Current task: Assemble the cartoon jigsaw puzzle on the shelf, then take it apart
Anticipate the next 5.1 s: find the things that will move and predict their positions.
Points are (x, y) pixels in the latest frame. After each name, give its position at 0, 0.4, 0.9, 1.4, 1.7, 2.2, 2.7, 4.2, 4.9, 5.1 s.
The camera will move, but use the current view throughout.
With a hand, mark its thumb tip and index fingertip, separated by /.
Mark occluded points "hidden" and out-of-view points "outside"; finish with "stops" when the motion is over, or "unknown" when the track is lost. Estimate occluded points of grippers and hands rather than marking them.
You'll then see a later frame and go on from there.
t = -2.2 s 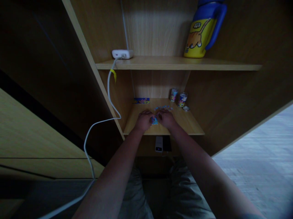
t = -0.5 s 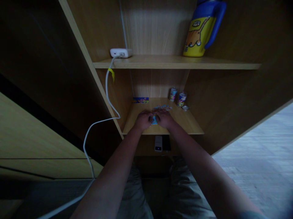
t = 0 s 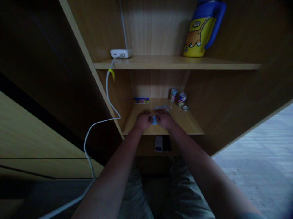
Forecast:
right hand: (156, 117)/(153, 112) (157, 116)/(156, 111) (156, 116)/(156, 114) (156, 117)/(156, 117) (155, 117)/(155, 117) (160, 114)/(159, 114) (153, 119)/(151, 117) (157, 116)/(157, 117) (158, 115)/(156, 111) (160, 115)/(159, 113)

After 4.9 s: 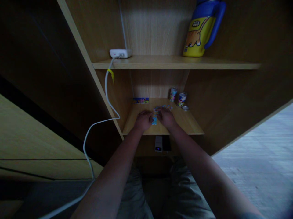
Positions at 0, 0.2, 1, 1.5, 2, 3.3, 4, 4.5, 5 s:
small jigsaw piece: hidden hidden hidden hidden hidden (146, 112) (149, 113) (153, 114) (154, 114)
left hand: (152, 118)/(154, 116) (155, 119)/(157, 118) (150, 116)/(151, 115) (145, 118)/(148, 117) (147, 115)/(144, 115) (144, 114)/(146, 111) (147, 114)/(148, 112) (153, 116)/(151, 113) (152, 116)/(152, 117)
right hand: (158, 115)/(156, 111) (160, 115)/(158, 113) (156, 116)/(156, 111) (152, 119)/(153, 116) (151, 120)/(154, 118) (153, 119)/(152, 116) (153, 118)/(153, 117) (153, 116)/(153, 118) (154, 114)/(154, 116)

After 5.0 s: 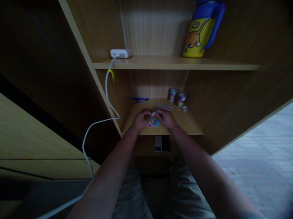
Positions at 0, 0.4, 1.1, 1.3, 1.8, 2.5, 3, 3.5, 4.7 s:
left hand: (152, 116)/(152, 117) (151, 116)/(152, 117) (154, 118)/(154, 118) (151, 116)/(152, 117) (150, 116)/(151, 116) (152, 115)/(152, 115) (145, 114)/(146, 113) (148, 116)/(149, 113) (144, 117)/(149, 110)
right hand: (154, 114)/(154, 116) (155, 113)/(155, 116) (155, 114)/(154, 117) (156, 115)/(157, 117) (157, 116)/(157, 117) (155, 115)/(155, 117) (152, 120)/(154, 119) (157, 115)/(157, 117) (158, 115)/(156, 117)

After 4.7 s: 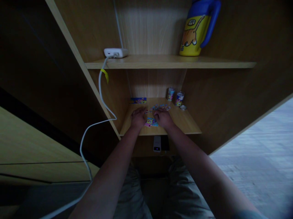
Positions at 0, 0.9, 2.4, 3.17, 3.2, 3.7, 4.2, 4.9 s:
partly assembled cartoon jigsaw puzzle: (151, 122) (151, 120) (153, 116) (152, 116) (152, 116) (152, 117) (150, 118) (151, 119)
left hand: (142, 118)/(147, 110) (146, 121)/(151, 124) (149, 119)/(143, 119) (147, 118)/(146, 117) (146, 117)/(146, 117) (148, 117)/(148, 116) (144, 119)/(149, 116) (146, 118)/(149, 120)

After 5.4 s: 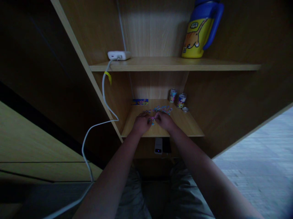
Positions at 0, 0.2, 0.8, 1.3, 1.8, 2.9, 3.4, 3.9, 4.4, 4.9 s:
right hand: (155, 118)/(155, 118) (155, 118)/(155, 118) (158, 116)/(158, 116) (157, 117)/(156, 116) (157, 117)/(159, 116) (159, 116)/(157, 117) (156, 117)/(156, 119) (154, 118)/(154, 121) (158, 114)/(159, 117) (160, 114)/(160, 115)

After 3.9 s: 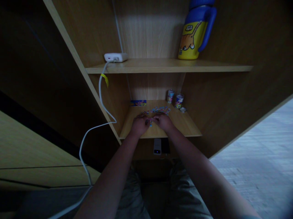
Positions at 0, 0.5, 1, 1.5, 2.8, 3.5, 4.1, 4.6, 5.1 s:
right hand: (152, 119)/(152, 122) (157, 115)/(157, 118) (158, 115)/(158, 116) (154, 117)/(155, 120) (150, 122)/(152, 121) (151, 121)/(152, 120) (153, 120)/(152, 119) (151, 121)/(151, 120) (154, 117)/(155, 117)

